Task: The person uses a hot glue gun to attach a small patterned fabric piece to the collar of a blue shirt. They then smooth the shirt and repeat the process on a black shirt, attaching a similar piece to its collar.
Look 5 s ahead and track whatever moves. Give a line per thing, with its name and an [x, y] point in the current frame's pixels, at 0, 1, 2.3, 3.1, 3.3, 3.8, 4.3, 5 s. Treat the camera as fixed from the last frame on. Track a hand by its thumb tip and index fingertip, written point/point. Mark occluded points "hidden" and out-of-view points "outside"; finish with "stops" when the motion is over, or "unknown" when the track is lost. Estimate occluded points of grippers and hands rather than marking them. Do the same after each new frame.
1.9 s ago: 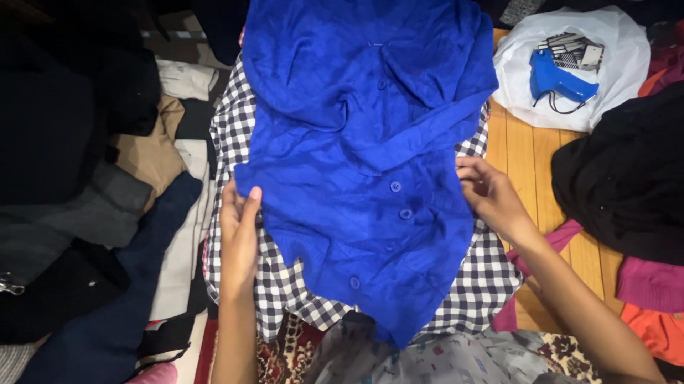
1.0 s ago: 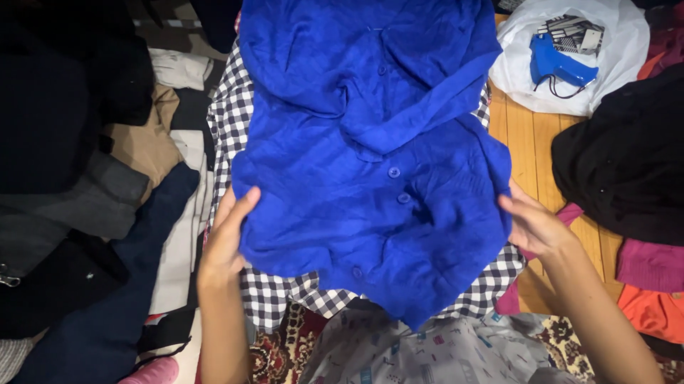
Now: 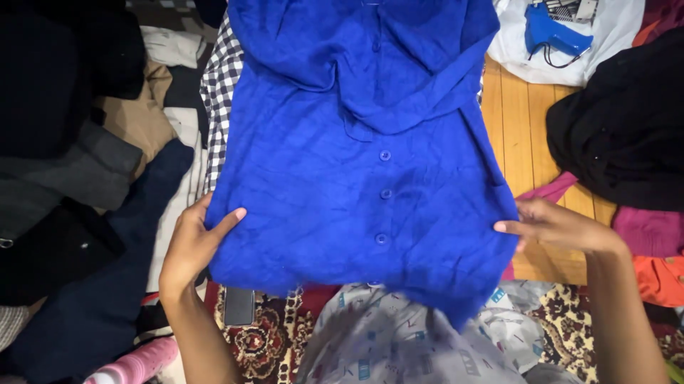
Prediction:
blue button-up shirt: [363, 133] [364, 124] [359, 109] [358, 117] [359, 110] [359, 106] stops
left hand: [242, 210]/[240, 192] [263, 38]/[252, 39] [367, 75]/[369, 70] [391, 104]/[381, 102] [399, 106]/[389, 111] [397, 94]/[394, 85] [314, 63]/[303, 29] [330, 80]/[330, 61]
right hand: [496, 229]/[518, 247] [451, 46]/[490, 11] [469, 14]/outside [401, 25]/[377, 20] outside [383, 2]/outside [359, 29]/[349, 13] [397, 107]/[395, 100]

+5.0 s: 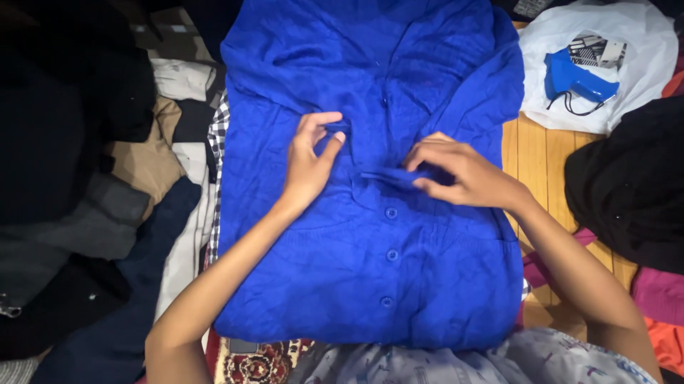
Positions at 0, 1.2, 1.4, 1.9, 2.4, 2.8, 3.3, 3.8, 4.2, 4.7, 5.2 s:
blue button-up shirt: [372, 169] [362, 190] [367, 183] [366, 181] [368, 171] [371, 172] [364, 151] [358, 135] [357, 135] [361, 142] [367, 142]
left hand: [342, 136]/[342, 117] [350, 222]/[342, 148] [336, 198]/[346, 184] [292, 114]/[266, 77] [250, 86]/[222, 66] [237, 79]/[225, 62] [234, 74]/[231, 55] [224, 70]/[209, 45] [253, 94]/[221, 56] [282, 155]/[272, 120] [308, 152]/[267, 105]
right hand: [412, 183]/[409, 173] [370, 200]/[362, 221] [378, 184]/[385, 172] [370, 212]/[353, 184] [359, 218]/[341, 179] [324, 108]/[318, 91] [272, 39]/[260, 15] [278, 11]/outside outside [325, 18]/outside [325, 15]/outside

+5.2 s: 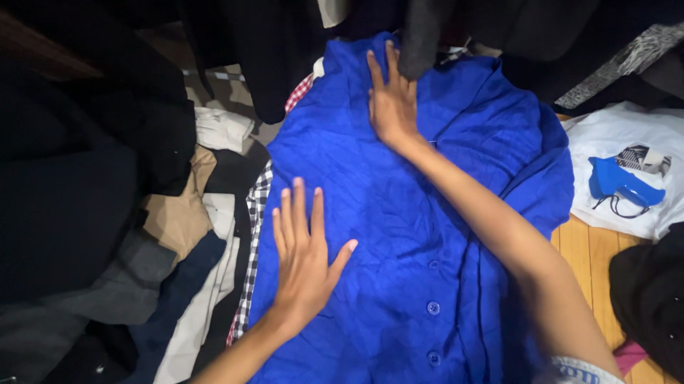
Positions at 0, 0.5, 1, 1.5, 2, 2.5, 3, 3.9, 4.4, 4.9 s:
blue button-up shirt: [408, 226] [414, 230] [418, 243] [419, 251] [428, 263] [410, 249] [414, 246] [407, 244] [422, 247] [421, 245]
left hand: [354, 239]/[319, 189] [353, 262]/[331, 214] [365, 292]/[354, 250] [356, 328]/[351, 288] [465, 335]/[465, 290] [508, 325]/[508, 298] [489, 315]/[502, 308] [454, 328]/[429, 281] [434, 310]/[440, 291] [433, 322]/[423, 287]
right hand: [372, 91]/[371, 52] [396, 227]/[380, 200] [393, 277]/[402, 290] [393, 337]/[410, 305] [508, 267]/[499, 251] [581, 186]/[582, 179] [576, 151]/[571, 129] [504, 120]/[498, 117] [530, 174]/[530, 151] [548, 250]/[573, 207]

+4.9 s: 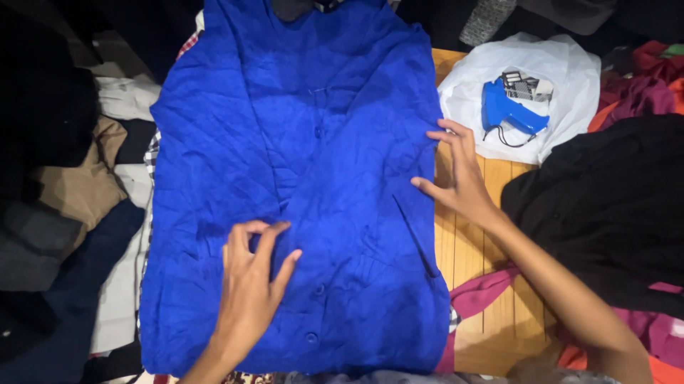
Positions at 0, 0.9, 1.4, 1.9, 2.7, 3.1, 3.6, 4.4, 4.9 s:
blue button-up shirt: [297, 187] [309, 188] [306, 190] [305, 189] [299, 190] [278, 162] stops
black button-up shirt: [609, 208] [609, 208] [609, 208] [609, 208] [609, 208] [609, 208] [609, 208] [609, 208] [658, 218]
left hand: [297, 254]/[288, 223] [170, 253]/[153, 247] [128, 254]/[123, 251] [150, 261]/[120, 255] [318, 259]/[306, 213] [346, 251]/[331, 201] [447, 243]/[460, 190] [544, 204]/[542, 171] [550, 194]/[533, 182]
right hand: [412, 179]/[429, 134] [448, 237]/[445, 252] [429, 267]/[423, 264] [401, 340]/[399, 311] [351, 248]/[349, 206] [379, 253]/[373, 215] [483, 238]/[485, 202] [640, 187]/[670, 155] outside

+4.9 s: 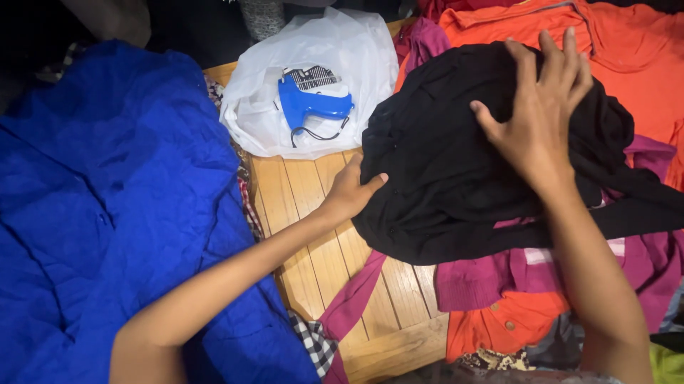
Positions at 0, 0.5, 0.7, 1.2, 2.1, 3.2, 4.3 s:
black button-up shirt: [492, 155] [488, 157] [483, 157] [457, 185] [316, 270] [319, 283] [304, 285]
left hand: [385, 174]/[374, 164] [378, 174]/[376, 150] [366, 178]/[362, 148] [301, 189]/[285, 153] [172, 301]/[159, 265] [231, 239]/[219, 234] [212, 238]/[214, 227]
right hand: [475, 106]/[510, 45] [501, 105]/[511, 75] [507, 107]/[519, 84] [487, 129]/[501, 123] [360, 208]/[372, 204] [267, 223]/[265, 214] [271, 222]/[268, 218]

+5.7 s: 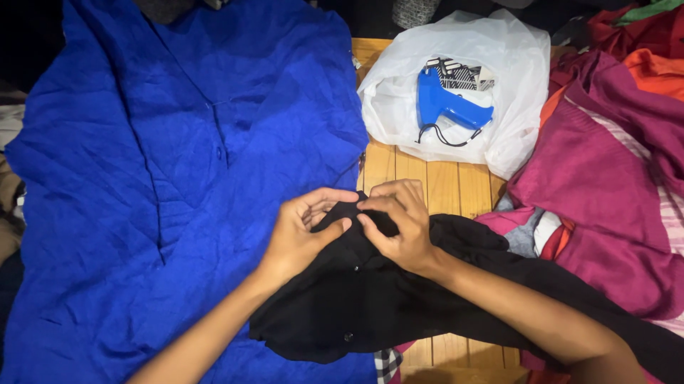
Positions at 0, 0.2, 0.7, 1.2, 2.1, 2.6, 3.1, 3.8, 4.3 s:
black button-up shirt: [401, 293] [401, 294] [401, 295] [403, 290] [409, 283] [408, 282] [410, 283] [414, 285] [414, 293]
blue tagging gun (glue gun): [447, 106] [447, 106] [447, 106] [447, 106] [442, 103] [440, 122] [467, 110] [544, 169] [485, 220]
left hand: [353, 222]/[357, 193] [353, 221]/[358, 193] [358, 225]/[361, 196] [355, 224]/[360, 196] [353, 222]/[357, 200] [353, 221]/[359, 201] [351, 226]/[354, 207] [354, 228]/[359, 207] [432, 191]/[443, 166]
right hand: [358, 214]/[359, 206] [358, 212]/[362, 206] [359, 217]/[362, 216] [369, 200]/[373, 202] [474, 87]/[471, 77] [452, 141]/[452, 105] [463, 130]/[465, 109] [554, 157]/[504, 137] [479, 217]/[463, 205]

